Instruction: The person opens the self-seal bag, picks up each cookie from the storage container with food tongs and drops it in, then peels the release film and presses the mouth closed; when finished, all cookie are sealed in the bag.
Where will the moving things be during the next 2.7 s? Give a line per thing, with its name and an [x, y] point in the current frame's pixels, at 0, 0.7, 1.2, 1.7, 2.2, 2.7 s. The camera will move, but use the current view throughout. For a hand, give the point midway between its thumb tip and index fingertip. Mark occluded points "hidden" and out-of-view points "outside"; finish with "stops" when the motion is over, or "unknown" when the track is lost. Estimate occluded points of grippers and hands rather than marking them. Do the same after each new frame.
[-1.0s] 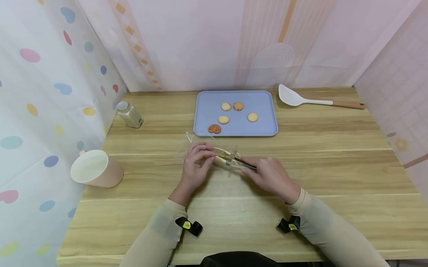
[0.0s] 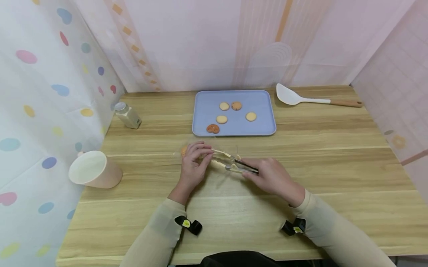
food tongs with cream tips: [232, 165] [250, 169] [252, 160] [235, 155] [249, 154] [260, 131]
left hand: [202, 154] [207, 153] [208, 150] [201, 145] [198, 142] [198, 142]
right hand: [230, 165] [250, 171] [251, 162] [235, 156] [250, 156] [263, 134]

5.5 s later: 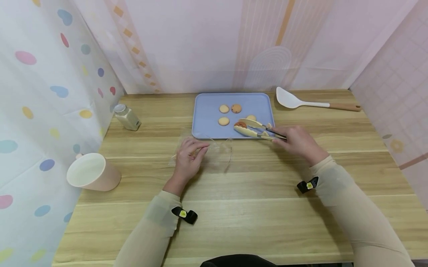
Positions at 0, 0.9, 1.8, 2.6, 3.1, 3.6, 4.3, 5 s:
food tongs with cream tips: [261, 131] [263, 132] [270, 138] [247, 160] [244, 156] [232, 158] [237, 160] [236, 159]
brown pretzel-shaped cookie: [241, 125] [244, 124] [247, 127] [222, 153] [221, 151] [210, 152] [209, 156] [207, 155]
right hand: [261, 134] [262, 136] [271, 143] [249, 162] [246, 159] [232, 159] [238, 161] [236, 162]

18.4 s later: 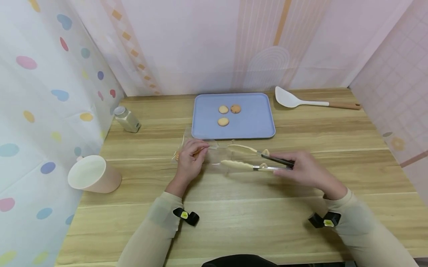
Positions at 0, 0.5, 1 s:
food tongs with cream tips: [258, 161] [268, 132] [259, 119]
right hand: [260, 162] [267, 137] [257, 124]

